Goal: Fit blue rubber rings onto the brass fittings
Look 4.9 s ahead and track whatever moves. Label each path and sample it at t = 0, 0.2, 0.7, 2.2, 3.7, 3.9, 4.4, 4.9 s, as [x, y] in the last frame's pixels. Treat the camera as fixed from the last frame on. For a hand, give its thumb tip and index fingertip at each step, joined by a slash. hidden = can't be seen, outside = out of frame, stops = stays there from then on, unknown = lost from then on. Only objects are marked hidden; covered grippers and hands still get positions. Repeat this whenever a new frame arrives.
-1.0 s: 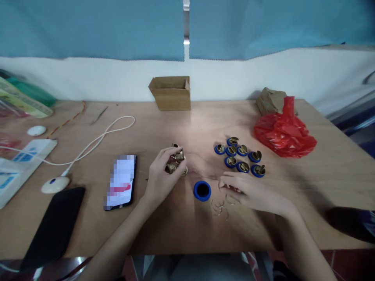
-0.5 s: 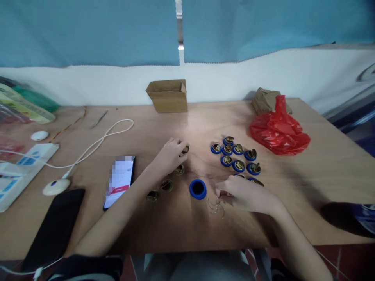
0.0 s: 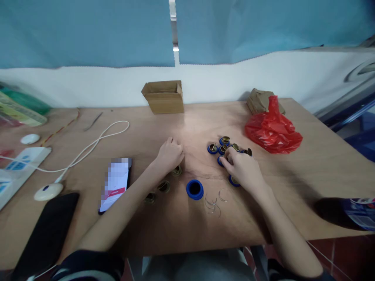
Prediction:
brass fitting with hinged flap: [223, 159] [222, 159] [214, 157] [195, 172] [197, 177] [196, 176] [200, 175] [197, 167]
blue rubber ring: [221, 162] [221, 161] [212, 158] [193, 167] [195, 172] [193, 171] [196, 178] [196, 171]
left hand: [181, 151]/[180, 152] [186, 156]/[186, 153] [183, 163]/[187, 165] [196, 176]/[202, 160] [197, 181]/[203, 166] [196, 180]/[203, 165] [196, 182]/[205, 170] [188, 179]/[197, 174]
right hand: [222, 158]/[225, 160] [223, 157]/[225, 159] [218, 154]/[219, 158] [203, 172]/[200, 164] [206, 176]/[203, 174] [205, 176]/[203, 167] [205, 177]/[203, 181] [205, 175]/[203, 172]

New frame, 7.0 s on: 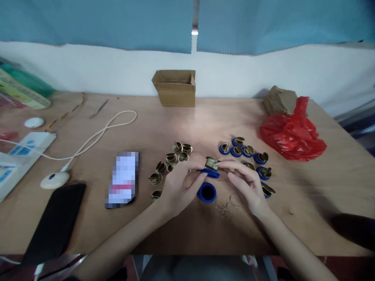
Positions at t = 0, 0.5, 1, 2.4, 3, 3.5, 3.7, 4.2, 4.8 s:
brass fitting with hinged flap: [212, 163] [217, 157] [218, 158] [210, 163] [209, 168] [210, 172] [213, 176] [213, 173] [211, 172]
blue rubber ring: [210, 173] [208, 190] [208, 191] [207, 193] [207, 193] [207, 193] [207, 193] [207, 193] hidden
left hand: [202, 172]/[202, 169] [206, 179]/[207, 182] [206, 181]/[206, 187] [201, 165]/[207, 159] [205, 170]/[207, 159] [210, 179]/[216, 166] [213, 183]/[218, 170] [211, 182]/[216, 167] [211, 180]/[216, 166]
right hand: [229, 173]/[218, 167] [228, 169]/[221, 158] [228, 168]/[222, 158] [219, 185]/[209, 176] [221, 186]/[212, 180] [218, 170]/[216, 167] [220, 172]/[216, 169] [218, 175]/[218, 183] [220, 176]/[226, 191]

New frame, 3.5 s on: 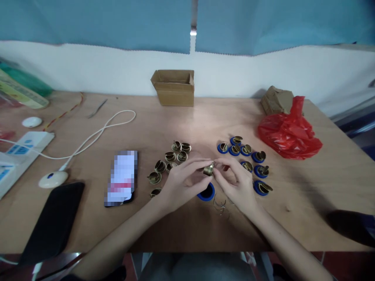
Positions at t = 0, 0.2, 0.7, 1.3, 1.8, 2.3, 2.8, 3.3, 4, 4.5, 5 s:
brass fitting with hinged flap: [209, 169] [211, 173] [211, 171] [209, 170] [191, 157] [187, 154] [199, 151] stops
stack of blue rubber rings: [206, 192] [206, 192] [206, 192] [200, 188] [195, 185] stops
thin wire spring clip: hidden hidden hidden [216, 178] [217, 175] [219, 202] [217, 199] hidden hidden hidden hidden
left hand: [208, 177]/[214, 164] [211, 180]/[216, 167] [209, 179]/[214, 165] [209, 178]/[214, 164] [196, 163]/[197, 151] [195, 156]/[195, 150] [201, 155]/[201, 153] [177, 190]/[178, 178] [183, 185]/[186, 172] [184, 188]/[191, 173] [188, 187]/[195, 172]
right hand: [216, 168]/[214, 165] [218, 170]/[214, 167] [216, 172]/[216, 180] [218, 173]/[224, 188] [223, 173]/[224, 181] [232, 202]/[230, 213] [218, 193]/[220, 197] [203, 204]/[200, 178] [193, 200]/[191, 169] [194, 195]/[190, 172] [190, 194]/[189, 168]

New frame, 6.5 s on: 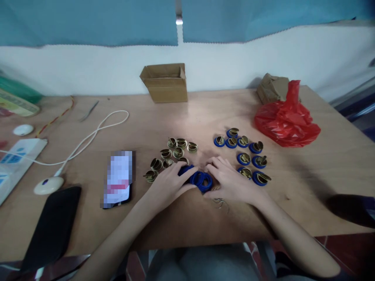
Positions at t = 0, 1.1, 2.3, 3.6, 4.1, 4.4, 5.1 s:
right hand: [205, 194]/[207, 178] [202, 189]/[198, 173] [200, 182]/[193, 165] [195, 180]/[190, 167] [197, 179]/[192, 167] [196, 178]/[191, 166] [193, 180]/[191, 165]

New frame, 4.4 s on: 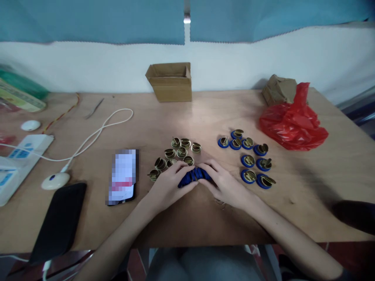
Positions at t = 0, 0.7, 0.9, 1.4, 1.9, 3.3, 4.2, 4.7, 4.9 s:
left hand: [194, 180]/[195, 169] [198, 186]/[196, 166] [197, 184]/[194, 167] [190, 183]/[196, 168] [187, 185]/[196, 168] [182, 188]/[196, 167] [184, 180]/[192, 167] stops
right hand: [200, 179]/[195, 167] [197, 180]/[195, 165] [199, 182]/[195, 164] [210, 176]/[197, 163] [206, 177]/[201, 166] [204, 184]/[198, 167] stops

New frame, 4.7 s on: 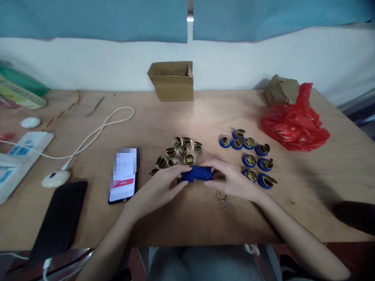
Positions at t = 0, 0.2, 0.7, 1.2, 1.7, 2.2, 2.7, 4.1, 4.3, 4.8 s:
stack of blue rubber rings: [196, 173] [196, 173] [196, 173] [197, 173] [196, 174] [197, 174] [198, 174] [216, 169] [216, 169] [212, 168]
left hand: [185, 180]/[194, 170] [185, 182]/[193, 170] [184, 183]/[194, 168] [190, 185]/[197, 161] [192, 183]/[197, 165] [191, 180]/[195, 165] [191, 180]/[197, 163] [213, 174]/[216, 162] [211, 175]/[218, 161] [201, 173]/[208, 155]
right hand: [206, 183]/[199, 167] [206, 183]/[199, 168] [206, 183]/[200, 167] [205, 183]/[199, 167] [206, 182]/[199, 164] [204, 183]/[196, 166] [202, 184]/[196, 165] [223, 175]/[215, 160] [221, 178]/[214, 160] [218, 177]/[216, 153]

